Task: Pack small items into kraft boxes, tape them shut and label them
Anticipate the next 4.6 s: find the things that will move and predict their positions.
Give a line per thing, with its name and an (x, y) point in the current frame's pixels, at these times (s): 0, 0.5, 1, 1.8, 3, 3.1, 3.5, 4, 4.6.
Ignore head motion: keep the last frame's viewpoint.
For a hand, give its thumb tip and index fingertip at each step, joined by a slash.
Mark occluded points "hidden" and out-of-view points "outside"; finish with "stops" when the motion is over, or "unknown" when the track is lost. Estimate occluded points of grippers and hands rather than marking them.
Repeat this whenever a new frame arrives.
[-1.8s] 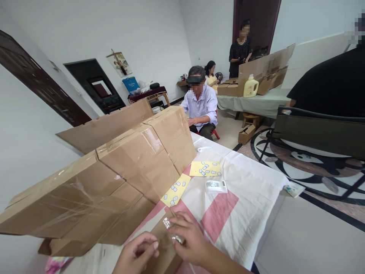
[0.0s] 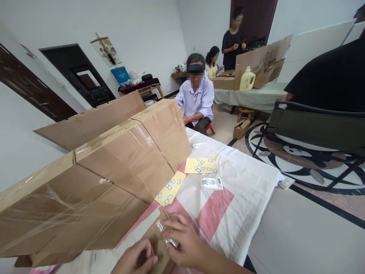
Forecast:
taped kraft box: (158, 245) (158, 245) (158, 245) (154, 254) (154, 264) (156, 262) (152, 262) (155, 256) (144, 262)
left hand: (156, 255)/(147, 263) (154, 251)/(144, 260) (154, 247)/(145, 255) (150, 258)/(136, 267) (154, 243)/(156, 228) (154, 242)/(152, 226) (154, 234)/(150, 229) unknown
right hand: (168, 248)/(160, 239) (169, 248)/(159, 239) (168, 248)/(159, 240) (169, 246)/(159, 240) (167, 244)/(159, 239) (167, 243)/(160, 239) (166, 245)/(158, 240) (173, 198)/(168, 194) (155, 217)/(149, 211)

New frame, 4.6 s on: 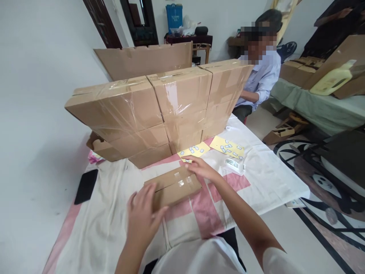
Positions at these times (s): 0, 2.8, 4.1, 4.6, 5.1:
taped kraft box: (171, 188) (167, 183) (150, 186) stops
right hand: (186, 165)/(181, 159) (186, 165)/(185, 168) (187, 166)/(186, 161) (191, 165)/(189, 164) (192, 167)/(190, 165)

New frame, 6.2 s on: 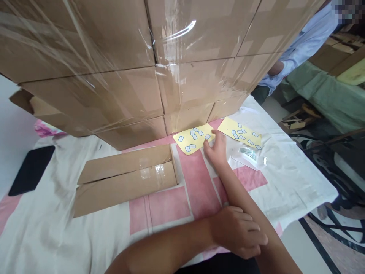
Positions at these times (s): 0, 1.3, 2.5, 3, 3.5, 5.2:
taped kraft box: (127, 180) (127, 180) (127, 180) (127, 180) (138, 173) (173, 172)
yellow label sheet: (194, 139) (197, 137) (211, 148) stops
small blue-edged label: hidden (206, 140) (209, 155) (187, 152) (175, 160) hidden
left hand: (259, 241)/(256, 239) (211, 156)/(202, 143) (208, 160)/(209, 161) (256, 216)/(245, 217) (120, 141)/(108, 148) (159, 141)/(153, 152)
right hand: (205, 142)/(209, 133) (209, 145)/(218, 125) (210, 144)/(208, 144) (191, 154)/(189, 155) (179, 168)/(172, 164) unknown

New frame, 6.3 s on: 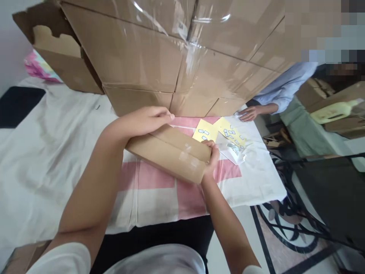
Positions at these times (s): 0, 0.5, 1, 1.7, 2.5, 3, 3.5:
taped kraft box: (170, 152) hidden hidden (271, 177) (262, 124) (253, 113) (262, 113)
left hand: (172, 117)/(170, 125) (220, 191)/(226, 193) (217, 230)/(218, 231) (217, 229)/(215, 232) (218, 233)/(215, 229) unknown

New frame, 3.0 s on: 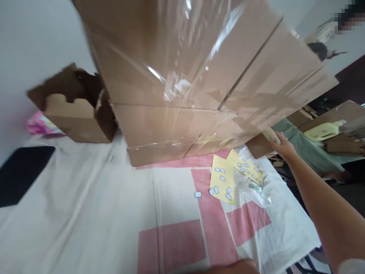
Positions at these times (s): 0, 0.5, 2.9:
taped kraft box: (262, 144) (272, 144) (272, 144)
pink and teal wipes pack: (43, 125) (43, 125) (192, 185)
right hand: (274, 139)/(280, 131) (147, 206)/(137, 203) unknown

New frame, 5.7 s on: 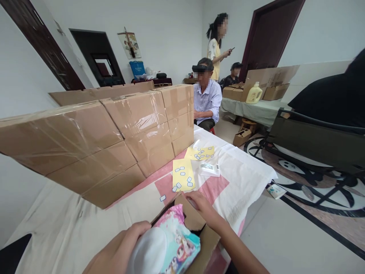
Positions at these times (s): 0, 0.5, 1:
open kraft box: (191, 228) (194, 232) (191, 242)

